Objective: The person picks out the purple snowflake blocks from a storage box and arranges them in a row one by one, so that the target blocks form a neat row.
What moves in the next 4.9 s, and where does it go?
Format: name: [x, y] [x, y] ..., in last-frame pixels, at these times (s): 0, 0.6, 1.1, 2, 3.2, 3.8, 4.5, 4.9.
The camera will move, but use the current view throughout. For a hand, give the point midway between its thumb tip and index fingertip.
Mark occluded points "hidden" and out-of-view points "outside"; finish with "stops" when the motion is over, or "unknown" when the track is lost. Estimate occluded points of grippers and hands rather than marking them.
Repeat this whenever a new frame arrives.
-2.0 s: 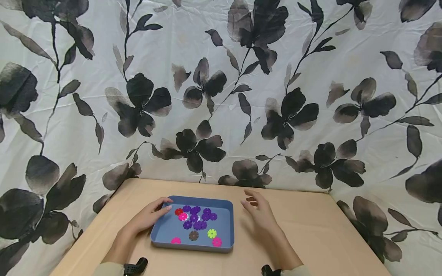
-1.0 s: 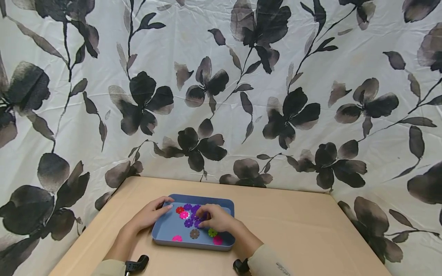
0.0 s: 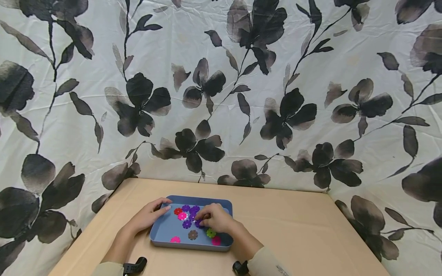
purple snowflake block: [198, 224] [226, 201] [239, 199] [239, 214] hidden [239, 215] stops
right hand: [196, 222] [225, 201] [238, 200] [238, 215] [220, 208] [207, 216] [208, 219] [207, 219]

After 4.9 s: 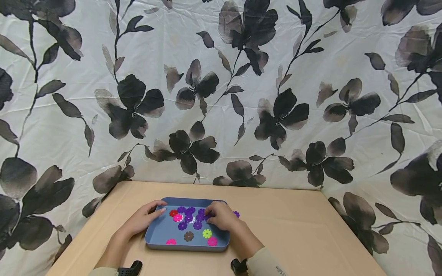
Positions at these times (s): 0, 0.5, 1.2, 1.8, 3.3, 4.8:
purple snowflake block: [208, 217] [210, 211] [226, 200] [238, 200] [245, 211] [244, 212]
right hand: [204, 220] [206, 212] [224, 201] [236, 200] [245, 214] [208, 208]

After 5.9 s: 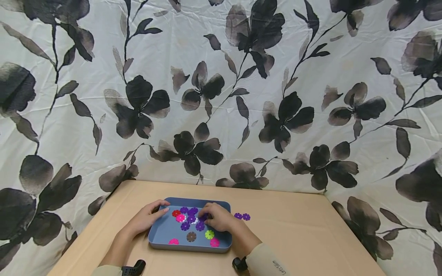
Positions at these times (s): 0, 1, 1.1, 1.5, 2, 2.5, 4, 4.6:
purple snowflake block: [203, 219] [204, 221] [205, 220] [213, 212] [230, 204] [243, 204] [254, 214] [254, 215]
right hand: [199, 222] [201, 224] [201, 222] [210, 214] [227, 205] [243, 205] [254, 216] [254, 214]

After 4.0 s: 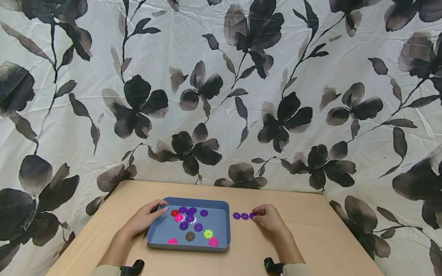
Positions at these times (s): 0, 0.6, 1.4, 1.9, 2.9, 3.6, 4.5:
purple snowflake block: [198, 227] [198, 227] [198, 227] [198, 227] [198, 228] [199, 228] [205, 218]
right hand: [252, 217] [252, 215] [235, 200] [212, 210] [194, 228] [195, 230] [202, 220]

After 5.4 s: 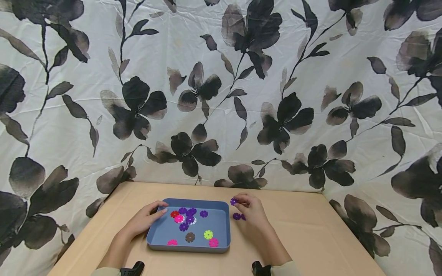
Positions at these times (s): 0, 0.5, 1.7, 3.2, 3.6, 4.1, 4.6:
purple snowflake block: [233, 202] [245, 202] [261, 216] hidden [259, 221] stops
right hand: [233, 203] [244, 204] [259, 217] [238, 208] [221, 210] [203, 215] [191, 219]

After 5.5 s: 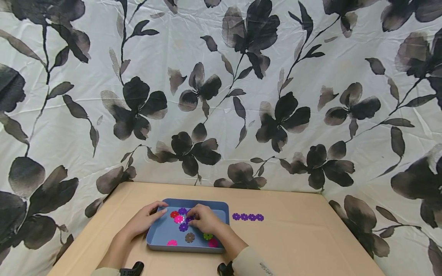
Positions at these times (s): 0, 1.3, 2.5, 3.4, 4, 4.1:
purple snowflake block: [189, 220] [189, 220] [223, 201] [248, 200] [263, 204] [263, 205]
right hand: [186, 222] [186, 223] [221, 203] [247, 201] [263, 206] [264, 207]

